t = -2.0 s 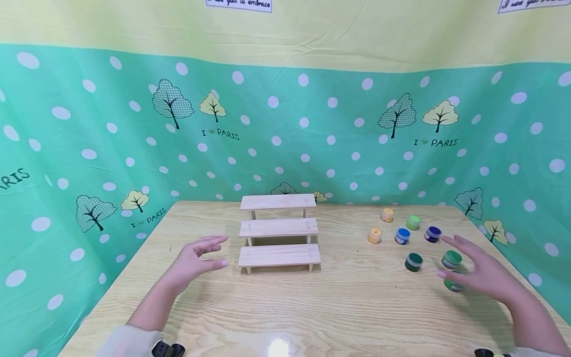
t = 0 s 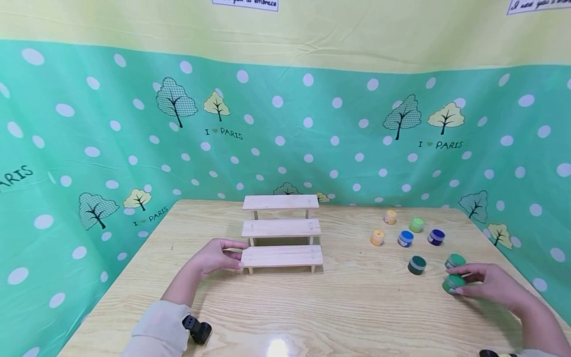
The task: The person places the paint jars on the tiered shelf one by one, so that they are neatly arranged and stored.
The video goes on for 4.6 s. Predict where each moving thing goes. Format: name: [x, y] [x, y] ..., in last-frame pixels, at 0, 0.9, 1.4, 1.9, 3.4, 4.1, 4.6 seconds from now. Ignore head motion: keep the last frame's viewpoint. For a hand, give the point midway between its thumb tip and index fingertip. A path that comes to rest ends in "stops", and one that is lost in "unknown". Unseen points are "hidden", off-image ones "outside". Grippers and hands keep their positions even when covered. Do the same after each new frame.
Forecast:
green paint jar: [453, 285] [427, 266] [413, 257] [396, 248] [338, 226] [310, 216] [294, 207]
right hand: [451, 283] [424, 264] [409, 255] [393, 247] [333, 225] [303, 216] [287, 206]

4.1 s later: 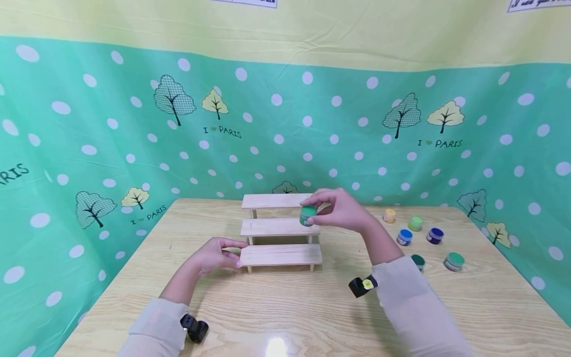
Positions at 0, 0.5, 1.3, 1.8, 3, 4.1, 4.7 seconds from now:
green paint jar: [309, 215] [293, 206] [268, 194] [260, 194] stops
right hand: [302, 215] [286, 205] [261, 192] [253, 192] [260, 192] [284, 202] [298, 210]

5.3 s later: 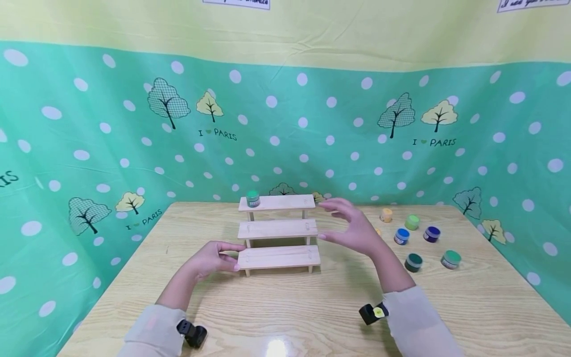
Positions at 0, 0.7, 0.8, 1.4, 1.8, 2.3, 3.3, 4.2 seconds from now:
dark green paint jar: [413, 263] [413, 263] [413, 263] [413, 263] [413, 263] [413, 263] [412, 263] [402, 256]
right hand: [317, 221] [348, 228] [350, 229] [374, 236] [388, 242] [403, 249] [411, 263] [401, 255]

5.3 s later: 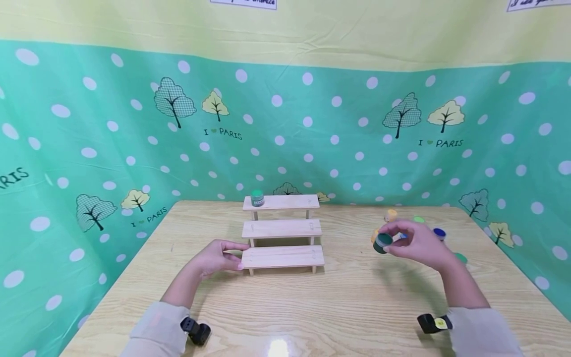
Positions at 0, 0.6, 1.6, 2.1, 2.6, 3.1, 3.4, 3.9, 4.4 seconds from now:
dark green paint jar: [383, 243] [359, 231] [326, 212] [310, 204] [295, 199] [286, 195] stops
right hand: [381, 243] [358, 232] [322, 211] [305, 204] [290, 198] [281, 194] [277, 195] [277, 195] [287, 194]

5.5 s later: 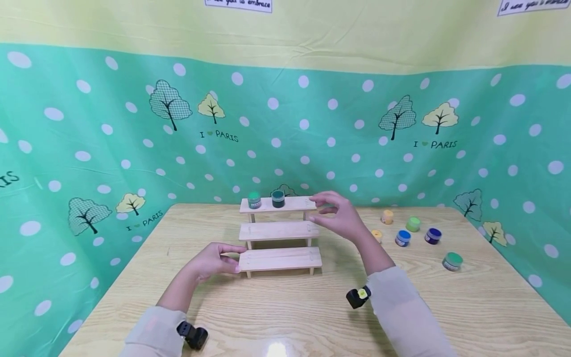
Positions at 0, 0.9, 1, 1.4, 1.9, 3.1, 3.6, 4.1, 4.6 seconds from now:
right hand: [308, 209] [338, 219] [341, 220] [357, 224] [378, 230] [378, 235] [374, 236] [372, 234] [369, 232]

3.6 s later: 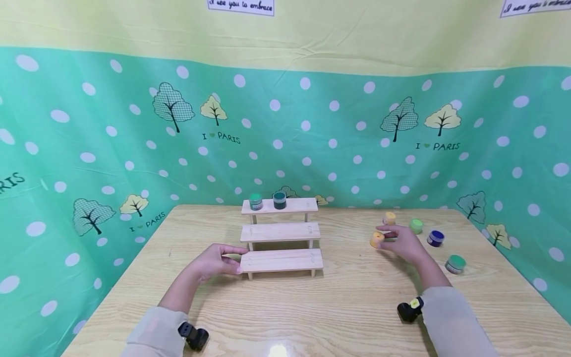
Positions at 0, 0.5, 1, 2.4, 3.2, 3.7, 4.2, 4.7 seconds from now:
orange paint jar: [377, 240] [376, 238] [372, 234] [348, 221] [329, 209] [319, 203] [308, 199] [304, 199]
right hand: [376, 238] [374, 236] [370, 234] [345, 221] [325, 209] [314, 203] [304, 198] [300, 198]

